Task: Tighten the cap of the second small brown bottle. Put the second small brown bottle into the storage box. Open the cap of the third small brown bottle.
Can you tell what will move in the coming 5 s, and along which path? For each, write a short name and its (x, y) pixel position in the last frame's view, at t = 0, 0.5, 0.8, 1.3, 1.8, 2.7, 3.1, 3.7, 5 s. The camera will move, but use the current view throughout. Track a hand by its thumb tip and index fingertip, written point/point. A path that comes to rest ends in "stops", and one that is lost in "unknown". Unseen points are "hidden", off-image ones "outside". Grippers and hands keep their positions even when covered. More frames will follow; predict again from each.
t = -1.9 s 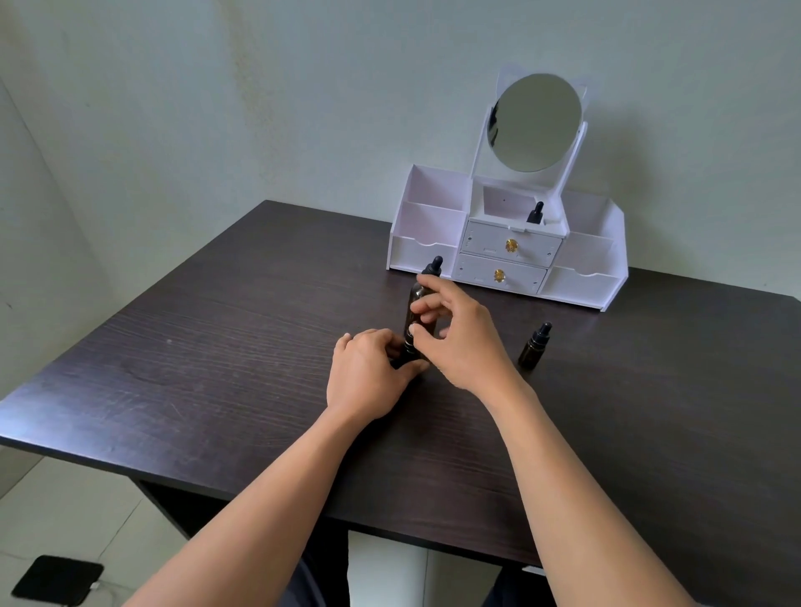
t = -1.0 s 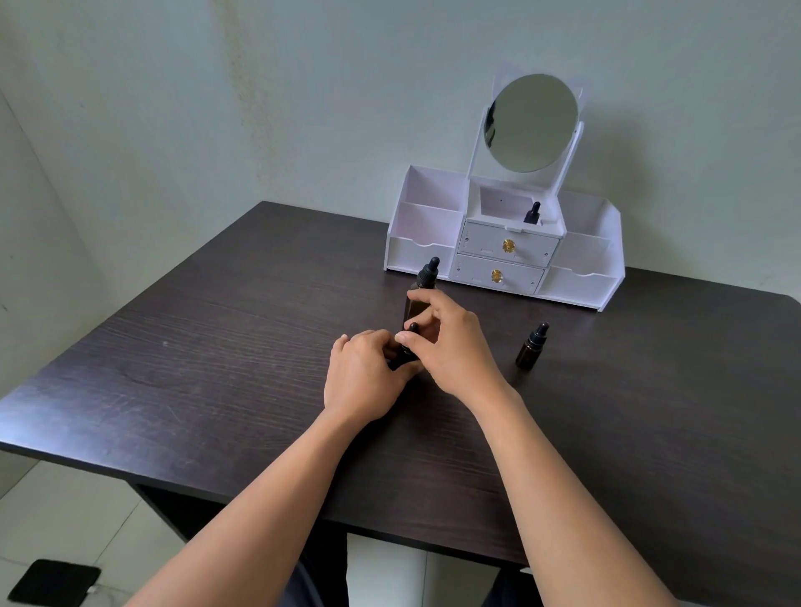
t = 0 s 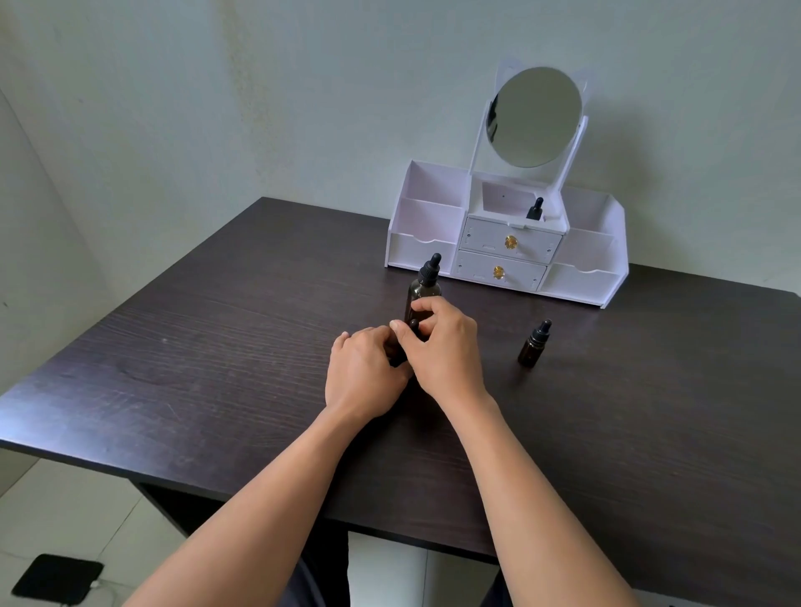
small brown bottle with black cap: (397, 352) (433, 332) (494, 279) (543, 200) (511, 200) (514, 210) stops
small brown bottle: (531, 353) (531, 353) (531, 353) (531, 353) (531, 353) (531, 353) (531, 353) (452, 352) (399, 356)
small black dropper cap: (541, 334) (541, 334) (541, 334) (541, 334) (541, 334) (541, 334) (541, 334) (468, 323) (411, 333)
left hand: (405, 353)/(401, 346) (429, 362)/(399, 326) (440, 353)/(402, 315) (435, 333)/(403, 317) (435, 331)/(404, 312) (436, 329)/(406, 311) (435, 332)/(403, 314) (442, 365)/(397, 314) (422, 358)/(393, 359)
right hand: (397, 316)/(415, 297) (428, 315)/(444, 295) (498, 258)/(511, 243) (556, 180)/(558, 170) (515, 179)/(506, 177) (521, 186)/(522, 172) (525, 283)/(536, 279) (443, 324)/(463, 325) (389, 337)/(415, 336)

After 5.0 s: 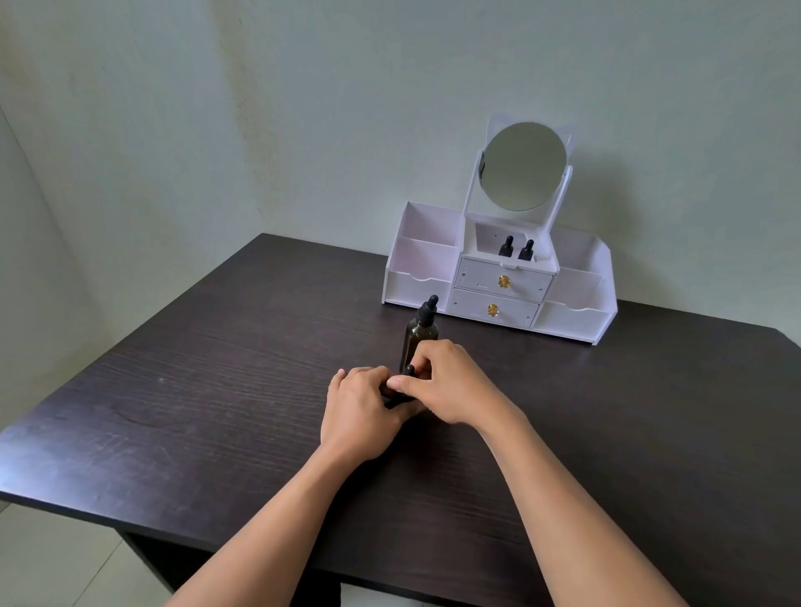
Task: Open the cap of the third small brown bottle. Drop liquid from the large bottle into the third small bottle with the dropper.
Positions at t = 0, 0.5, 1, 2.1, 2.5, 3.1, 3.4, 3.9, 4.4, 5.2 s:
small black dropper cap: (409, 373) (407, 372) (409, 374) (408, 377) (409, 374) (419, 353) (470, 318) (439, 346) (437, 352) (436, 356)
left hand: (420, 397)/(392, 399) (421, 396)/(399, 395) (420, 398)/(406, 389) (422, 398)/(403, 387) (422, 397)/(403, 388) (422, 397)/(404, 385) (420, 395)/(402, 381) stops
right hand: (388, 377)/(413, 375) (392, 387)/(409, 377) (419, 382)/(392, 378) (407, 366)/(396, 359) (409, 366)/(400, 361) (419, 338)/(420, 333) (484, 309)/(484, 313) (443, 351)/(446, 345) (431, 353)/(435, 345) (441, 290)/(442, 289)

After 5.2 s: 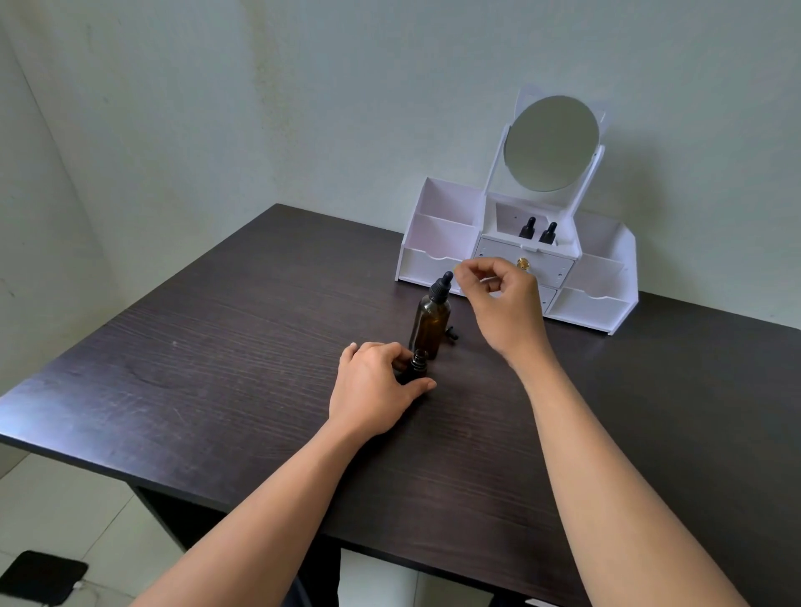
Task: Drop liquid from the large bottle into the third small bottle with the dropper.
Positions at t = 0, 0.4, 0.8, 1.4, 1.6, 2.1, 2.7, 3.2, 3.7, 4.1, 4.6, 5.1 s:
right hand: (460, 268)/(460, 267) (447, 268)/(447, 271) (450, 266)/(447, 271) (443, 272)/(444, 275) (444, 272)/(445, 276) (435, 268)/(445, 269) (444, 271)/(444, 273) (439, 270)/(443, 267) (439, 270)/(442, 271) (445, 267)/(444, 271) stops

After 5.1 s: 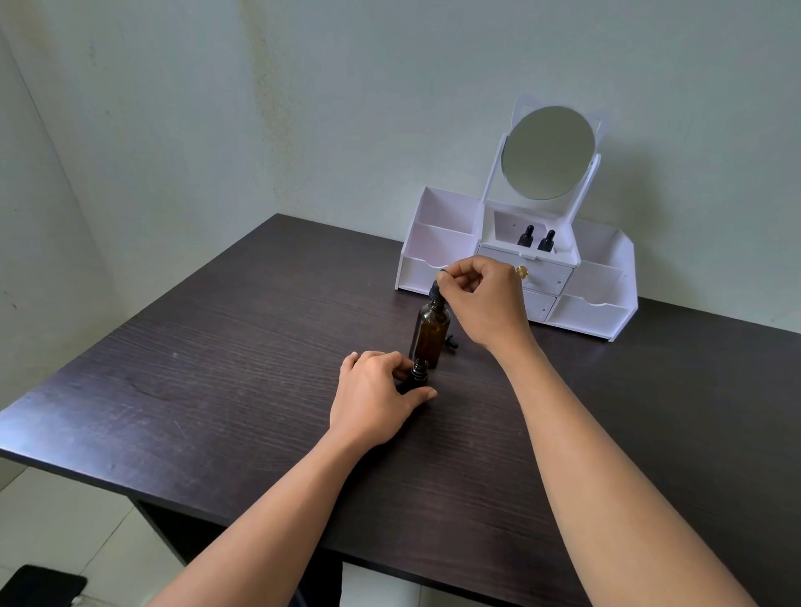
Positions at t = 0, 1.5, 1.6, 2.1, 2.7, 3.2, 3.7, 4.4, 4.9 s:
large glass dropper with black cap: (437, 292) (471, 256) (461, 275) (442, 304) (439, 315) (431, 316) (433, 320) (434, 322) (482, 247)
right hand: (441, 272)/(444, 276) (481, 238)/(478, 244) (468, 257)/(467, 263) (447, 288)/(448, 292) (443, 295)/(451, 311) (433, 298)/(440, 304) (434, 301)/(442, 309) (438, 303)/(443, 314) (494, 229)/(494, 236)

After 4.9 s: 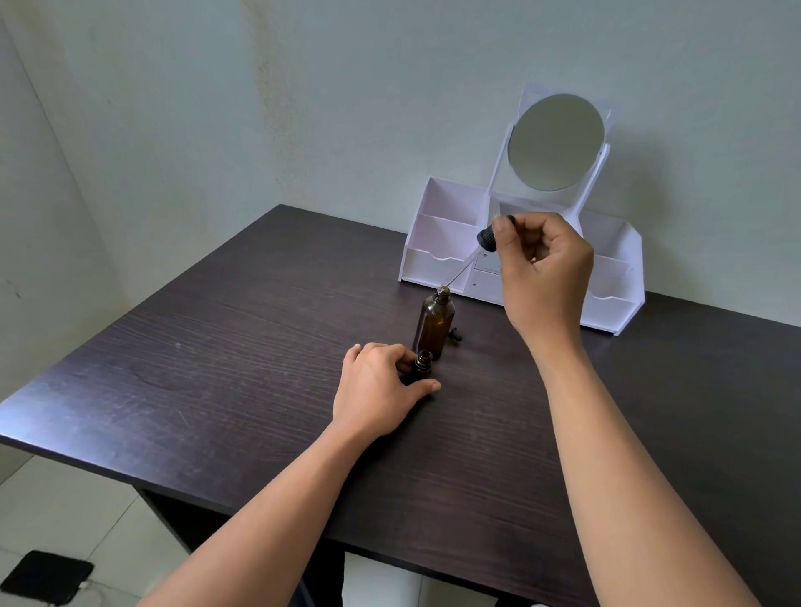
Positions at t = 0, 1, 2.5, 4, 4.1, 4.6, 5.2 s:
large glass dropper with black cap: (488, 238) (446, 274) (443, 289) stops
right hand: (501, 219)/(501, 226) (446, 255)/(450, 263) (444, 265)/(447, 272) stops

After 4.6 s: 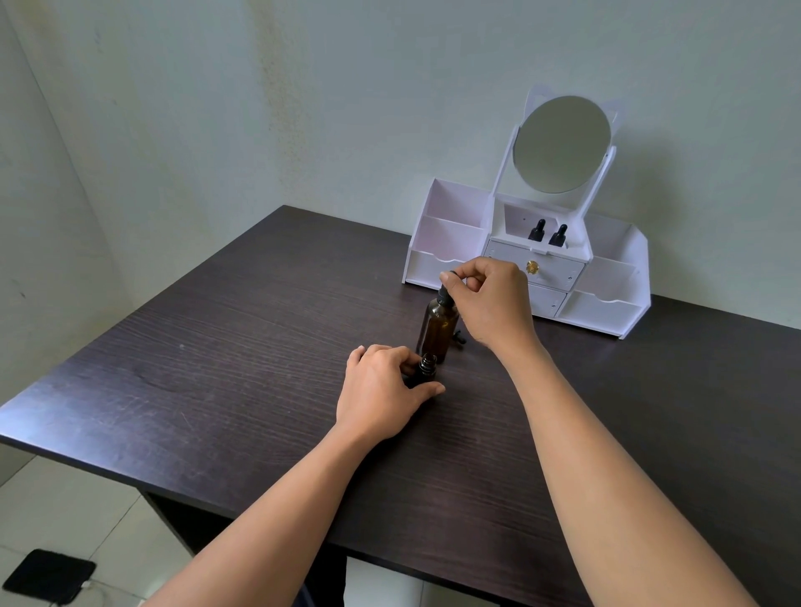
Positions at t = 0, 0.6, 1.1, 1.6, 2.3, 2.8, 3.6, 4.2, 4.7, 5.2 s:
large glass dropper with black cap: (446, 295) (444, 295) (445, 295) (446, 295) (445, 295) (445, 294) (483, 235) (469, 274) (455, 300) (445, 305)
right hand: (445, 271)/(449, 278) (445, 272)/(448, 277) (444, 272)/(449, 278) (448, 270)/(448, 280) (447, 275)/(448, 280) (446, 274)/(450, 277) (493, 212)/(491, 223) (476, 252)/(477, 256) (453, 282)/(455, 287) (449, 287)/(452, 293)

